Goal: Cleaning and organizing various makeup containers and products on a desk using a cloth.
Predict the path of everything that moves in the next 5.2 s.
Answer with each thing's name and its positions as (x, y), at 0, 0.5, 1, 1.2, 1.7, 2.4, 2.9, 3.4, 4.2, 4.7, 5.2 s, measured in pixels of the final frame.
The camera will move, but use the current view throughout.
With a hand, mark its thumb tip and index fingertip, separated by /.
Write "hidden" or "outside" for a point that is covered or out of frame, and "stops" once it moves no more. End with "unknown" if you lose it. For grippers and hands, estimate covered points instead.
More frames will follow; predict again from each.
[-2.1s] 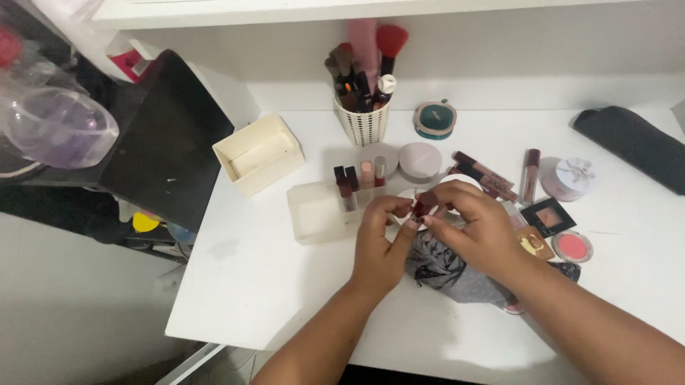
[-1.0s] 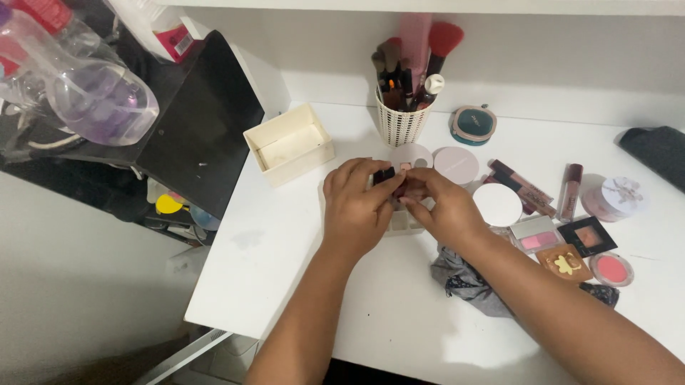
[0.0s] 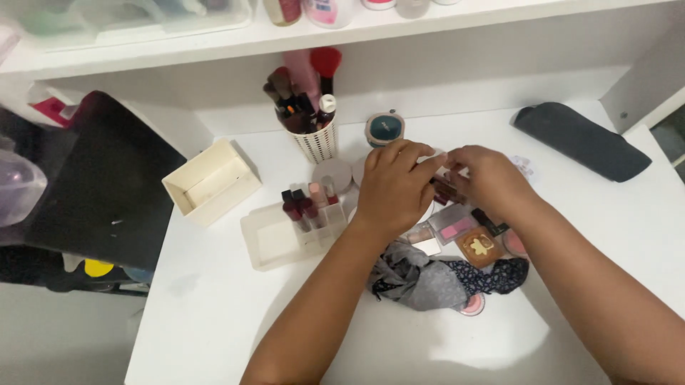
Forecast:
grey and dark floral cloth: (433, 279) (433, 279) (433, 279) (433, 279) (433, 279) (433, 279) (433, 279) (419, 263) (452, 264) (421, 240) (415, 266)
pink lip cream tube with maroon cap: (475, 170) (475, 170) (475, 170) (471, 169) (462, 164) (430, 197) (372, 225) (375, 233) (387, 229) (395, 241) (407, 240)
nude lip cream tube with maroon cap: (427, 176) (430, 175) (441, 182) stops
left hand: (431, 183)/(443, 158) (414, 183)/(408, 179) (412, 179)/(412, 170) (411, 179)/(411, 172) (414, 183)/(421, 170) (423, 208)/(417, 186) (374, 235)/(369, 217) (363, 237)/(374, 222) (372, 233)/(383, 224) (394, 251)/(386, 228) (392, 241)/(377, 219)
right hand: (451, 177)/(448, 162) (446, 194)/(446, 173) (447, 202)/(454, 183) (458, 185)/(459, 169) (459, 173)/(467, 150) (429, 194)/(429, 159) (394, 240)/(397, 206) (420, 246)/(421, 240) (385, 282)/(372, 271) (414, 242)/(404, 232) (404, 258)/(399, 241)

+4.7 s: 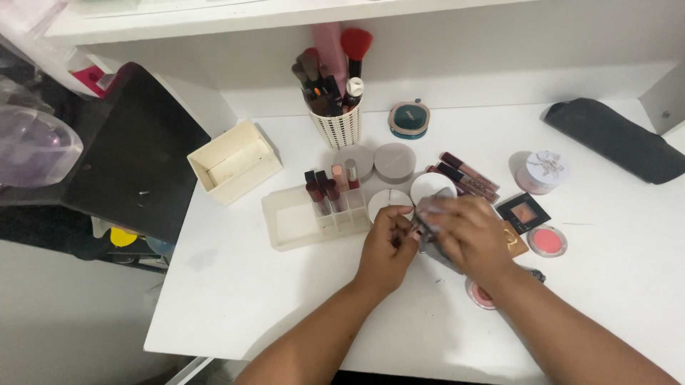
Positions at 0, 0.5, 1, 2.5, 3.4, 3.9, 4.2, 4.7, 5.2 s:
grey and dark floral cloth: (441, 230) (433, 256) (427, 246) (464, 231) (445, 223) (460, 231) (451, 234) (434, 242) (441, 247)
pink lip cream tube with maroon cap: (418, 226) (431, 226) (399, 226) (411, 214) (413, 225) (423, 224) (410, 212) (422, 230) (416, 240)
left hand: (416, 236)/(410, 213) (415, 226)/(400, 203) (401, 220)/(401, 210) (395, 219)/(399, 212) (413, 234)/(407, 221) (419, 237)/(414, 223) (405, 220)/(399, 202) (408, 225)/(426, 220) (414, 230)/(430, 233)
right hand: (439, 228)/(430, 216) (425, 244)/(422, 227) (420, 258)/(413, 218) (463, 223)/(444, 193) (452, 224)/(433, 207) (472, 213)/(457, 190) (455, 218)/(456, 196) (432, 252)/(428, 231) (452, 240)/(438, 221)

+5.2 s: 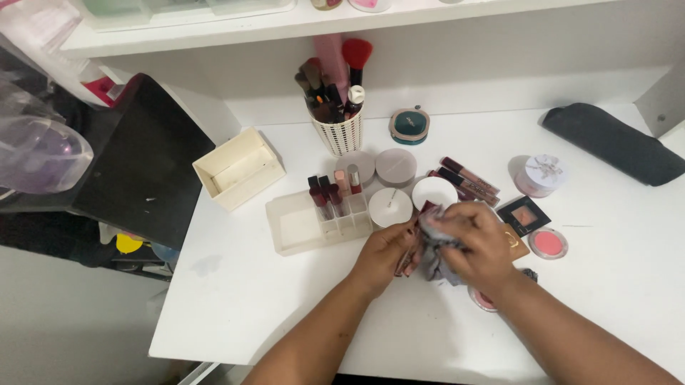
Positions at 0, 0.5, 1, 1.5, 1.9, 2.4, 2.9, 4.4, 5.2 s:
grey and dark floral cloth: (437, 248) (443, 265) (424, 257) (424, 273) stops
pink lip cream tube with maroon cap: (413, 242) (423, 235) (396, 225) (373, 210) (352, 176) (350, 188) hidden (348, 190) (348, 190)
nude lip cream tube with maroon cap: (469, 175) (469, 175) (469, 175) (469, 175) (469, 175) (469, 175) (469, 175) (461, 169) (463, 157)
left hand: (410, 232)/(427, 235) (411, 230)/(410, 206) (399, 227)/(400, 214) (367, 210)/(364, 184) (344, 181)/(342, 155) (346, 190)/(347, 175) (352, 193)/(350, 176) (436, 178)/(436, 172) (447, 163)/(447, 122)
right hand: (448, 241)/(434, 222) (439, 251)/(425, 222) (413, 268)/(407, 232) (401, 252)/(385, 210) (358, 192)/(358, 175) (354, 203)/(356, 182) (364, 203)/(363, 178) (469, 194)/(469, 181) (473, 176)/(471, 153)

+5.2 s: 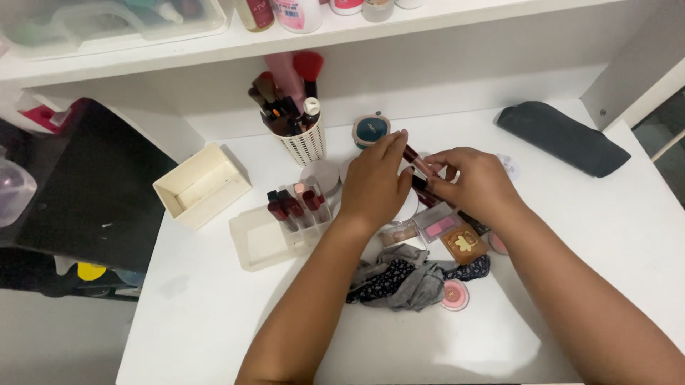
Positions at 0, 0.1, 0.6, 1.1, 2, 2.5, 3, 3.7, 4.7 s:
grey and dark floral cloth: (405, 280) (405, 280) (405, 280) (388, 280) (383, 267) (394, 250) (418, 223) (397, 270) (401, 259)
nude lip cream tube with maroon cap: (423, 166) (420, 174) (373, 224) (337, 234) (376, 237) (379, 237) (384, 249) (351, 232) (385, 234)
left hand: (407, 174)/(403, 134) (402, 179)/(398, 138) (370, 241)/(331, 196) (328, 229)/(354, 224) (356, 248)/(377, 238) (377, 265)/(376, 239) (376, 267)/(382, 235) (352, 241)/(367, 235) (379, 267)/(380, 240)
right hand: (434, 184)/(430, 162) (431, 194)/(426, 170) (399, 251)/(389, 224) (393, 294)/(381, 270) (382, 287)/(375, 266) (392, 268)/(383, 250) (424, 236)/(415, 209) (391, 291)/(381, 255) (392, 271)/(387, 257)

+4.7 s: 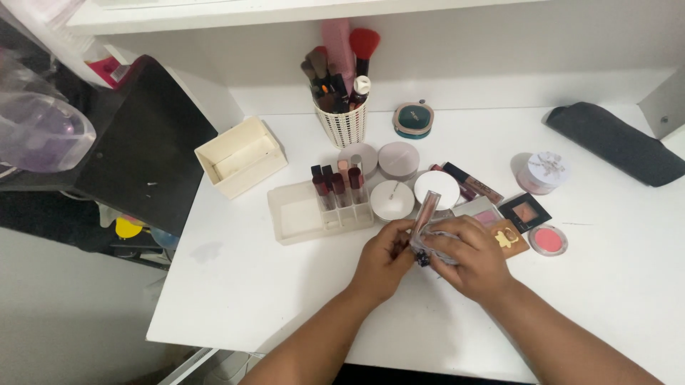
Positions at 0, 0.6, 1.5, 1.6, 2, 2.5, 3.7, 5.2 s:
grey and dark floral cloth: (430, 248) (461, 220) (461, 234) (454, 245) (435, 249) (436, 243) (435, 299) (425, 294)
nude lip cream tube with maroon cap: (423, 219) (420, 242) (419, 229) (409, 224) (398, 222) (416, 236) (402, 225) (328, 195)
left hand: (413, 251)/(417, 225) (423, 258)/(423, 230) (412, 245)/(410, 229) (402, 234)/(400, 219) (398, 226)/(408, 222) (422, 249)/(419, 241) (406, 234)/(401, 223) (325, 207)/(318, 186)
right hand: (429, 256)/(426, 240) (459, 213)/(460, 197) (461, 210)/(455, 195) (448, 224)/(446, 206) (443, 248)/(445, 221) (437, 250)/(431, 234) (412, 274)/(399, 236) (336, 211)/(333, 186)

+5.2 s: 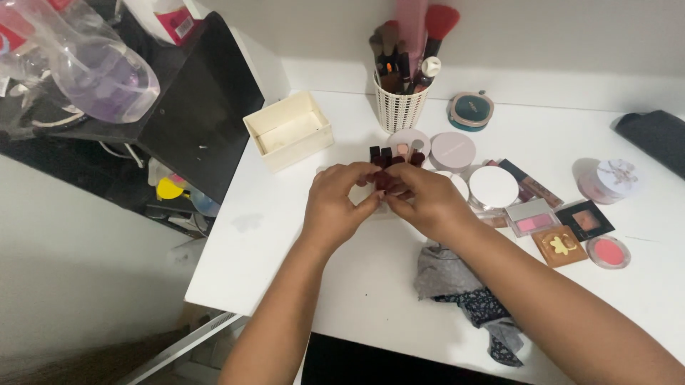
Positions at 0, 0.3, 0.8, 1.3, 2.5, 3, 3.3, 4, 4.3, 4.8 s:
grey and dark floral cloth: (466, 295) (466, 295) (466, 295) (466, 295) (466, 295) (466, 295) (466, 295) (468, 270) (468, 248) (449, 259)
nude lip cream tube with maroon cap: (383, 183) (385, 186) (384, 192) (377, 198) stops
lip gloss tube with black cap: (530, 183) (530, 183) (530, 183) (530, 183) (526, 176) (532, 164) (488, 199) (439, 216) (451, 218) (453, 222)
left hand: (378, 195)/(375, 172) (378, 200)/(376, 176) (381, 206)/(373, 183) (407, 193)/(393, 163) (510, 174)/(506, 166) (519, 183)/(508, 162) (491, 215)/(485, 202) (430, 215)/(450, 218) (441, 234)/(455, 213) (435, 224)/(462, 217)
right hand: (388, 200)/(387, 174) (390, 205)/(389, 176) (388, 209)/(398, 184) (409, 208)/(425, 182) (530, 190)/(535, 173) (534, 186)/(550, 164) (499, 232)/(511, 211) (471, 264)/(473, 241) (460, 267)/(472, 231) (457, 285)/(447, 256)

